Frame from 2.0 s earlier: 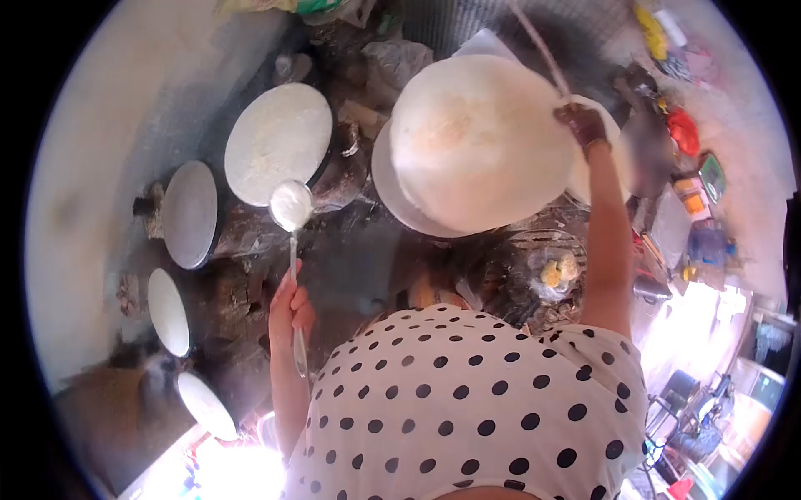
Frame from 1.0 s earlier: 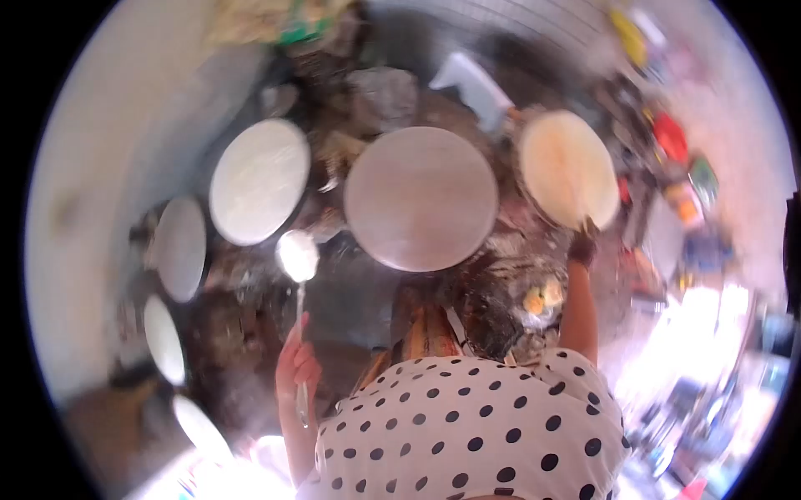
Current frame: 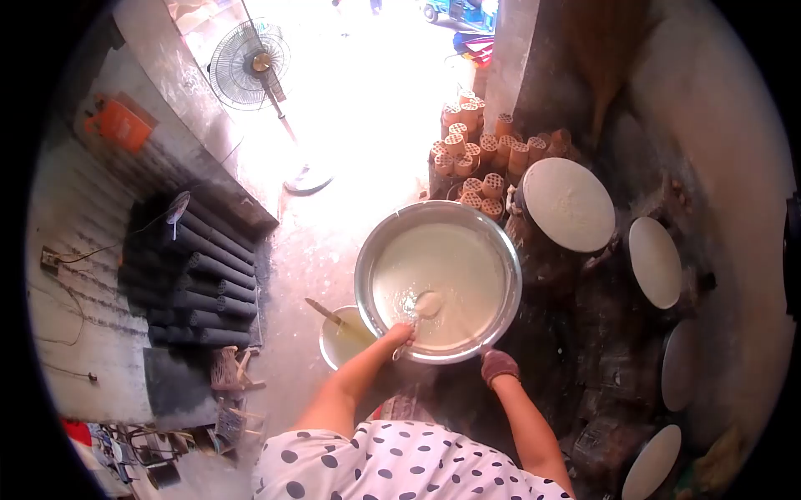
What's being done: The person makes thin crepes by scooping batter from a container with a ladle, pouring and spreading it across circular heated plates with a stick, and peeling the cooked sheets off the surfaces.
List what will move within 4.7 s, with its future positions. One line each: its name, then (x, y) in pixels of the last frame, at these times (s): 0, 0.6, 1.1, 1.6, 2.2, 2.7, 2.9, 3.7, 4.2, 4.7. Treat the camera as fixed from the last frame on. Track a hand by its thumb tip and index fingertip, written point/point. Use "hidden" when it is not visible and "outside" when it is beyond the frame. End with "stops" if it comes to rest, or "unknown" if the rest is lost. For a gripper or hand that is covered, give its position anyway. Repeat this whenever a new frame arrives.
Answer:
metal ladle: (414, 326) (430, 315) (388, 256) (567, 367) outside outside outside (623, 496) outside outside
long flat spreading stick: (484, 351) (455, 358) (498, 299) (565, 410) outside outside outside outside outside outside
left hand: (413, 327)/(413, 330) (428, 323)/(426, 326) (382, 277)/(397, 263) (554, 380)/(562, 378) outside outside outside (624, 489)/(618, 492) (620, 494)/(615, 497) (611, 498)/(604, 499)
right hand: (484, 351)/(484, 354) (459, 369)/(457, 358) (509, 351)/(512, 336) (542, 456)/(561, 449) outside outside outside outside outside outside

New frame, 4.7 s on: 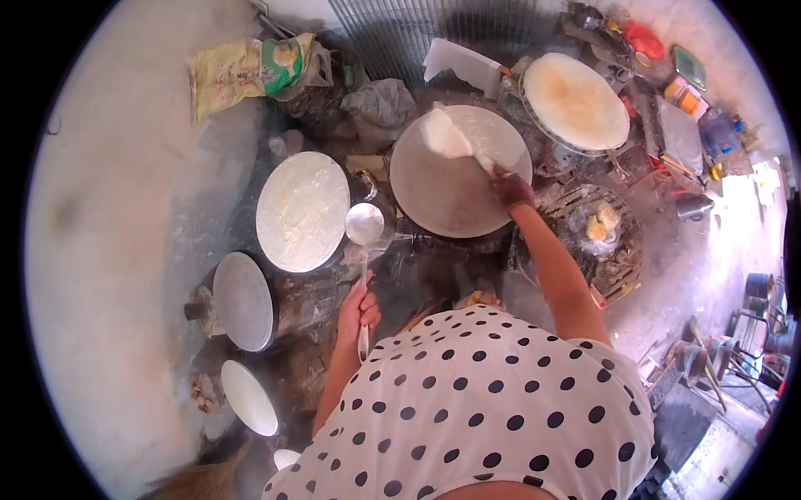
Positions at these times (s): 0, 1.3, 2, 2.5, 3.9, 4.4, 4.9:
metal ladle: (364, 264) (378, 286) (388, 316) (372, 339) (363, 351) (406, 328) (432, 319)
long flat spreading stick: (478, 155) (455, 170) (456, 171) (433, 197) (499, 235) (521, 220) (533, 182)
left hand: (360, 286)/(371, 274) (378, 303)/(384, 293) (390, 334)/(395, 324) (372, 356)/(378, 345) (363, 371)/(369, 359) (406, 350)/(412, 336) (430, 343)/(437, 326)
right hand: (494, 182)/(498, 166) (485, 178)/(488, 168) (498, 181)/(495, 168) (449, 241)/(450, 232) (500, 250)/(496, 252) (529, 241)/(528, 242) (550, 208)/(546, 199)

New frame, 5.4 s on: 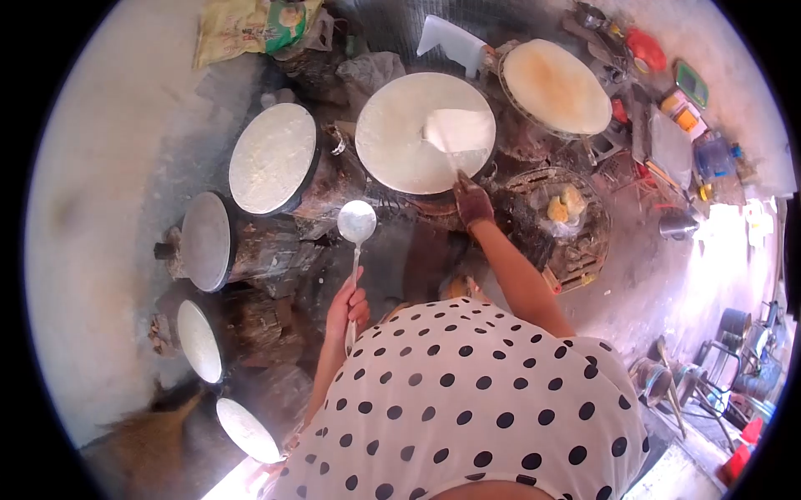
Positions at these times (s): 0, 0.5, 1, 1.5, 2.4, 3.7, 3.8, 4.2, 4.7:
metal ladle: (355, 261) (365, 249) (379, 189) (375, 180) (343, 394) (373, 458) (355, 486) outside (273, 414)
long flat spreading stick: (453, 162) (480, 145) (456, 167) (443, 167) (453, 180) (381, 444) (366, 461) outside (305, 362)
left hand: (351, 284)/(360, 270) (356, 274)/(366, 261) (380, 203)/(388, 201) (374, 192)/(384, 183) (347, 416)/(347, 398) (375, 457)/(373, 456) (361, 485)/(357, 482) outside (283, 427)/(281, 416)
right hand: (462, 187)/(465, 172) (474, 184)/(478, 167) (479, 193)/(476, 178) (452, 200)/(451, 184) (446, 213)/(457, 201) (384, 444)/(376, 440) (373, 459)/(363, 456) (318, 493)/(309, 493) (339, 361)/(319, 357)

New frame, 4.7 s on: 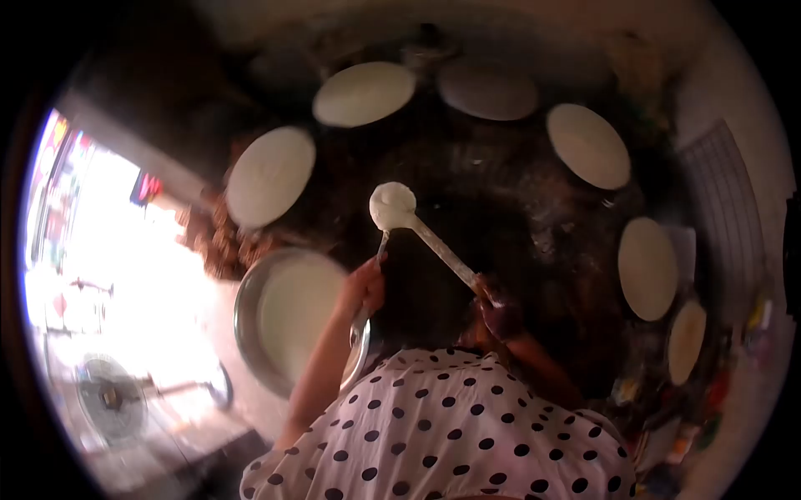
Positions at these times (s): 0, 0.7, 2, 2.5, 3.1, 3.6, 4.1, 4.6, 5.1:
metal ladle: (382, 247) (492, 69) (406, 63) (383, 81) (382, 97) (385, 106) (389, 107) (394, 104) (393, 129)
long flat spreading stick: (453, 262) (563, 128) (488, 98) (501, 92) (488, 83) (484, 77) (467, 81) (474, 81) (468, 88)
left hand: (370, 267)/(381, 257) (491, 72)/(492, 74) (402, 73)/(405, 70) (380, 93)/(384, 91) (380, 108)/(385, 105) (384, 117)/(386, 115) (387, 119)/(391, 117) (393, 115)/(396, 113) (395, 138)/(395, 139)
right hand: (474, 299)/(476, 279) (573, 162)/(579, 149) (486, 106)/(491, 108) (501, 104)/(505, 104) (496, 96)/(500, 96) (497, 85)/(499, 88) (482, 90)/(482, 90) (488, 95)/(492, 96) (492, 89)/(487, 89)

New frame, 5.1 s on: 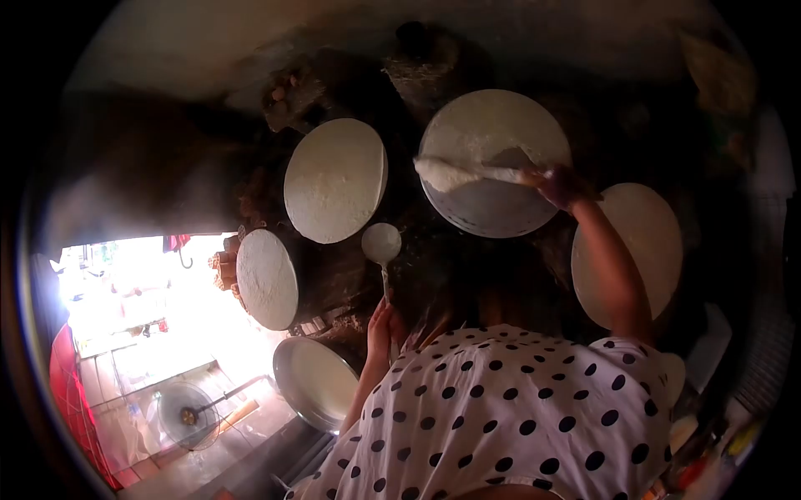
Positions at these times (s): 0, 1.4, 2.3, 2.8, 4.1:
metal ladle: (386, 278) (353, 317) (369, 303) (395, 287) (420, 248)
long flat spreading stick: (498, 174) (465, 231) (545, 213) (543, 200) (509, 208)
left hand: (387, 305)/(390, 290) (354, 339)/(359, 326) (365, 327)/(372, 312) (387, 314)/(397, 298) (412, 265)/(423, 259)
right hand: (533, 182)/(528, 171) (461, 240)/(456, 253) (538, 235)/(543, 235) (542, 208)/(541, 213) (520, 248)/(524, 236)

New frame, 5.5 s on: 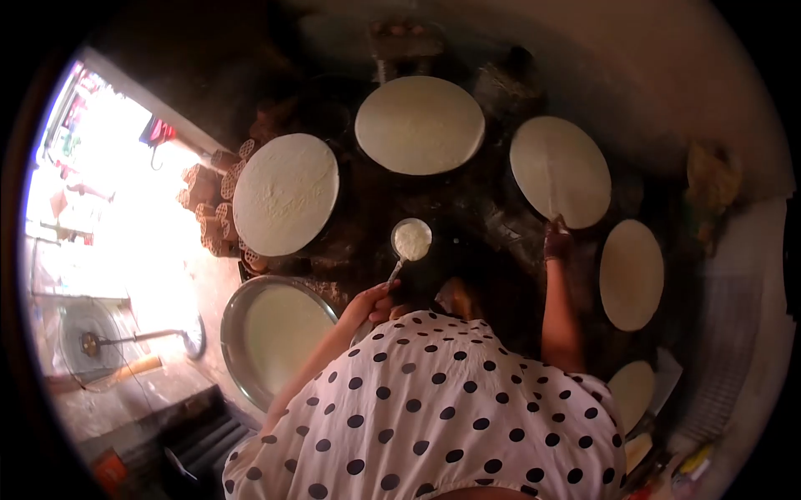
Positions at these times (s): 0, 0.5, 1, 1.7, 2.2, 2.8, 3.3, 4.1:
metal ladle: (394, 274) (320, 254) (319, 276) (255, 327) (288, 372) (253, 367) (233, 350) (264, 352)
long flat spreading stick: (553, 200) (520, 146) (512, 126) (358, 147) (320, 223) (312, 181) (297, 115) (289, 120)
left hand: (385, 287)/(399, 281) (330, 295)/(333, 276) (326, 307)/(331, 291) (268, 358)/(265, 336) (300, 389)/(300, 375) (270, 387)/(268, 372) (257, 375)/(255, 358) (278, 371)/(277, 357)
right hand: (553, 224)/(559, 221) (501, 171)/(506, 178) (499, 139)/(502, 147) (353, 177)/(361, 181) (320, 255)/(329, 252) (326, 208)/(335, 213) (309, 127)/(326, 126) (307, 135)/(307, 129)

